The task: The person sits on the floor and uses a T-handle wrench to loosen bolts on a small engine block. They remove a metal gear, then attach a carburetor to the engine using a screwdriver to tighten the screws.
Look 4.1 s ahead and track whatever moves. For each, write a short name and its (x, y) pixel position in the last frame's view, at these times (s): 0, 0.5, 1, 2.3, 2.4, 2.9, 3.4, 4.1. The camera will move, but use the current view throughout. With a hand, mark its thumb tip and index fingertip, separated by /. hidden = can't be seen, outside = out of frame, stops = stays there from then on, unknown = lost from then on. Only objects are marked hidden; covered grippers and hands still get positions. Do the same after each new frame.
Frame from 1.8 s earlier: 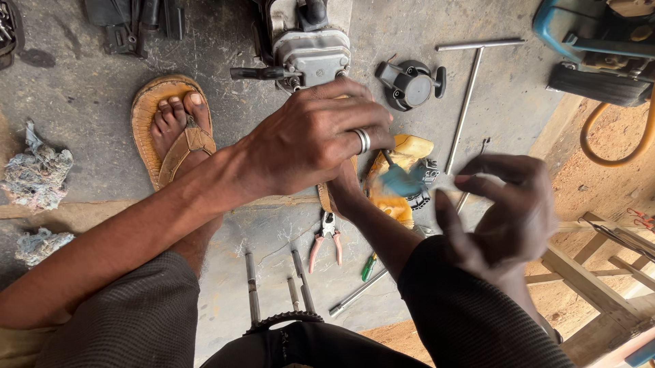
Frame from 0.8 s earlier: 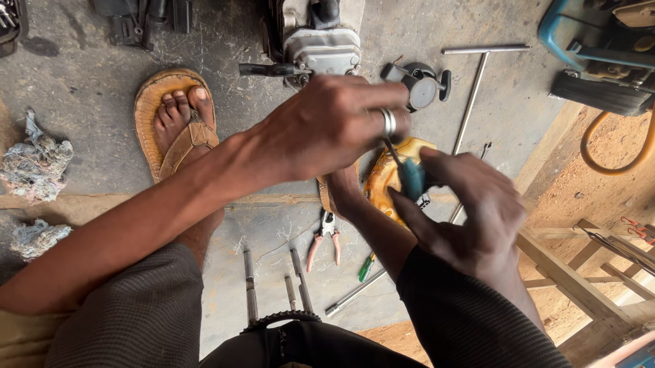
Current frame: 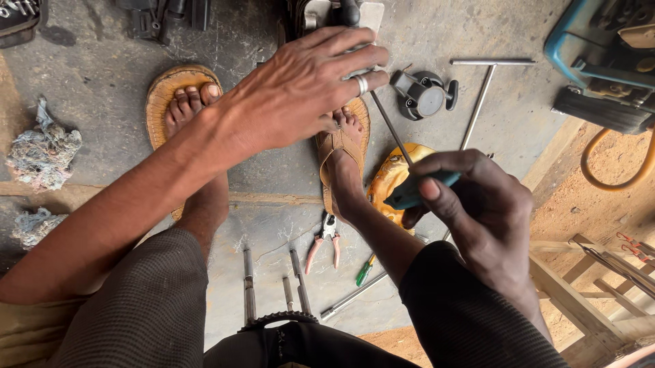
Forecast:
teal T-handle wrench: (411, 167) (437, 164) (449, 157) (454, 149) (455, 146) (422, 127) (419, 133) (410, 128)
small metal engine block: (327, 15) (330, 16) (328, 16) (329, 4) (331, 2) (331, 9) (330, 52) (333, 57)
left hand: (341, 107)/(378, 82) (353, 86)/(390, 60) (356, 75)/(396, 50) (362, 77)/(398, 46) (359, 78)/(398, 47) (342, 66)/(405, 52) (331, 62)/(393, 73) (309, 70)/(363, 65)
right hand: (414, 194)/(422, 160) (451, 160)/(454, 127) (473, 136)/(493, 101) (456, 156)/(481, 124) (457, 148)/(467, 120) (395, 177)/(402, 188) (413, 153)/(453, 193) (432, 124)/(456, 177)

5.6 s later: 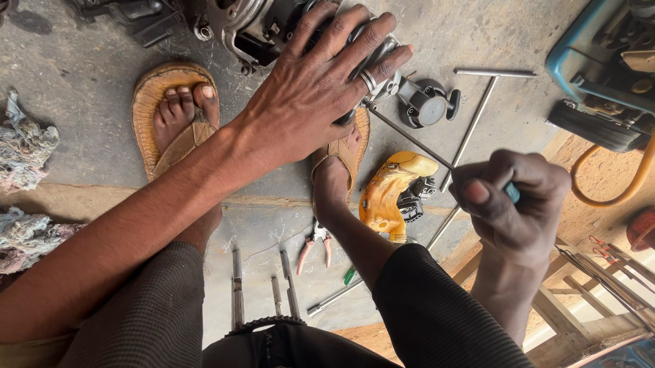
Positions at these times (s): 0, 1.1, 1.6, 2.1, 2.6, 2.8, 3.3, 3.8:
teal T-handle wrench: (448, 166) (448, 166) (474, 175) (461, 187) (458, 189) (467, 173) (459, 180) (468, 167)
small metal engine block: (292, 26) (315, 43) stops
left hand: (351, 123)/(402, 52) (380, 139)/(416, 100) (421, 129)/(435, 143) (400, 138)/(450, 146) (421, 146)/(443, 146) (416, 125)/(448, 136) (428, 151)/(463, 123) (420, 151)/(441, 133)
right hand: (484, 191)/(490, 214) (539, 183)/(510, 196) (536, 175)/(566, 157) (488, 207)/(501, 194) (492, 210)/(476, 225) (521, 209)/(526, 203) (475, 206)/(501, 202) (484, 193)/(499, 186)

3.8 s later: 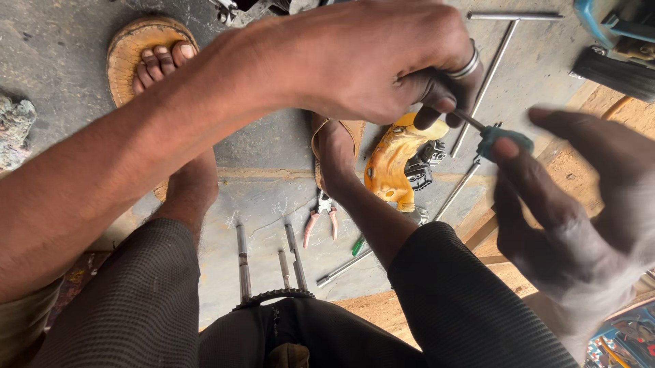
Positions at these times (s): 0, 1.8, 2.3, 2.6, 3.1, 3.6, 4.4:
teal T-handle wrench: (483, 130) (471, 128) (476, 126) (475, 123) (488, 120) (447, 119) (434, 111)
small metal engine block: (287, 5) (332, 5) (330, 3) outside outside outside outside
left hand: (428, 115)/(452, 93) (325, 34)/outside (322, 21)/(325, 1) (326, 47)/outside (319, 40)/outside (331, 43)/outside (327, 57)/outside
right hand: (502, 159)/(520, 148) (486, 151)/(542, 81) (499, 141)/(549, 82) (507, 126)/(510, 72) (508, 130)/(522, 83) (481, 130)/(494, 121) (454, 110)/(490, 142)

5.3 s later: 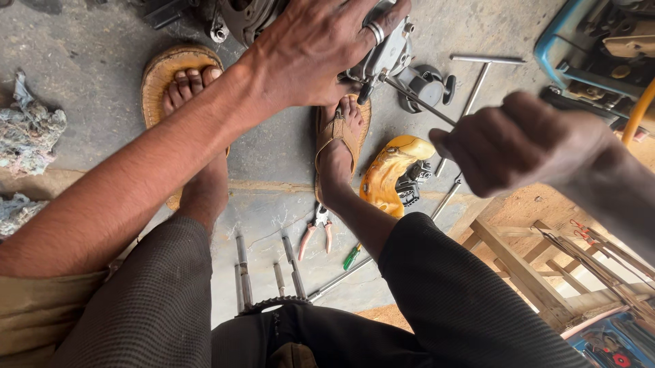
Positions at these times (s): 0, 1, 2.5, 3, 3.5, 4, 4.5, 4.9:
teal T-handle wrench: (450, 122) (446, 120) (475, 73) (473, 65) (481, 61) (485, 63) (618, 137) (403, 5)
small metal engine block: (317, 20) (331, 29) (311, 10) (307, 16) (313, 19) (311, 22) (301, 9) (303, 10)
left hand: (352, 81)/(396, 3) (350, 81)/(384, 21) (338, 85)/(404, 14) (340, 63)/(392, 11) (350, 74)/(396, 3) (352, 67)/(402, 1) (333, 55)/(403, 10) (272, 79)/outside
right hand: (446, 129)/(493, 129) (467, 106)/(486, 148) (492, 86)/(487, 86) (495, 66)/(496, 75) (503, 51)/(517, 107) (511, 37)/(520, 105) (469, 85)/(496, 77) (414, 47)/(405, 3)

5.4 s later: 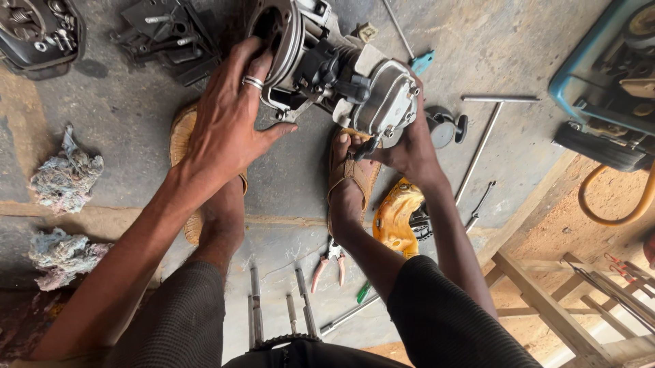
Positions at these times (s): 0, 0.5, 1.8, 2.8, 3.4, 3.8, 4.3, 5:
small metal engine block: (330, 72) (327, 73) (311, 30) (304, 41) (311, 52) stops
black plastic carburetor mounting plate: (169, 39) (169, 39) (169, 39) (169, 39) (132, 19) (322, 12) (342, 17) (345, 21)
left hand: (294, 133)/(266, 49) (292, 134)/(264, 60) (294, 61)/outside (164, 46)/outside (142, 28)/outside (323, 8)/outside (327, 15)/outside (325, 26)/outside
right hand: (356, 160)/(403, 63) (365, 137)/(388, 68) (361, 34)/(375, 10) (363, 54)/(366, 28) (396, 49)/(403, 27) (361, 60)/(366, 38) (367, 46)/(381, 20) (379, 31)/(384, 28)

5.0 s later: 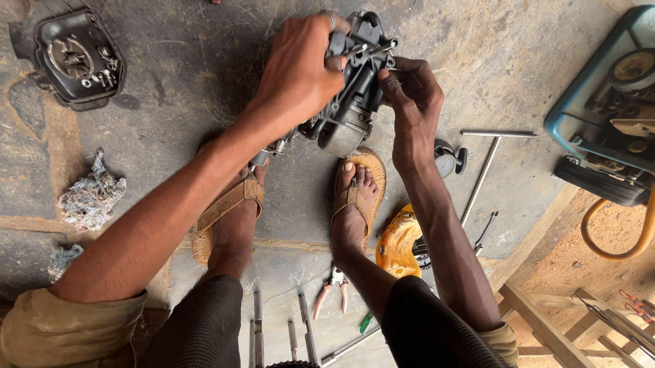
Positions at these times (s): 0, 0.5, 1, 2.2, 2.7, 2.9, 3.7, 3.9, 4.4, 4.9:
black plastic carburetor mounting plate: (353, 63) (352, 68) (352, 65) (348, 63) (346, 68) (342, 68) (339, 60) (351, 59) stops
left hand: (334, 70)/(339, 31) (330, 67)/(333, 34) (329, 71)/(335, 41) (333, 51)/(336, 18) (328, 54)/(329, 16) (328, 59)/(330, 23) (306, 54)/(307, 27) (264, 71)/(265, 49) (113, 91)/(98, 64) (92, 101)/(98, 85)
right hand: (384, 76)/(389, 71) (376, 56)/(384, 43) (394, 37)/(395, 30) (378, 65)/(387, 58) (376, 67)/(384, 61) (376, 69)/(384, 60) (396, 83)/(389, 81) (393, 104)/(387, 101) (378, 125)/(381, 127) (386, 138)/(384, 131)

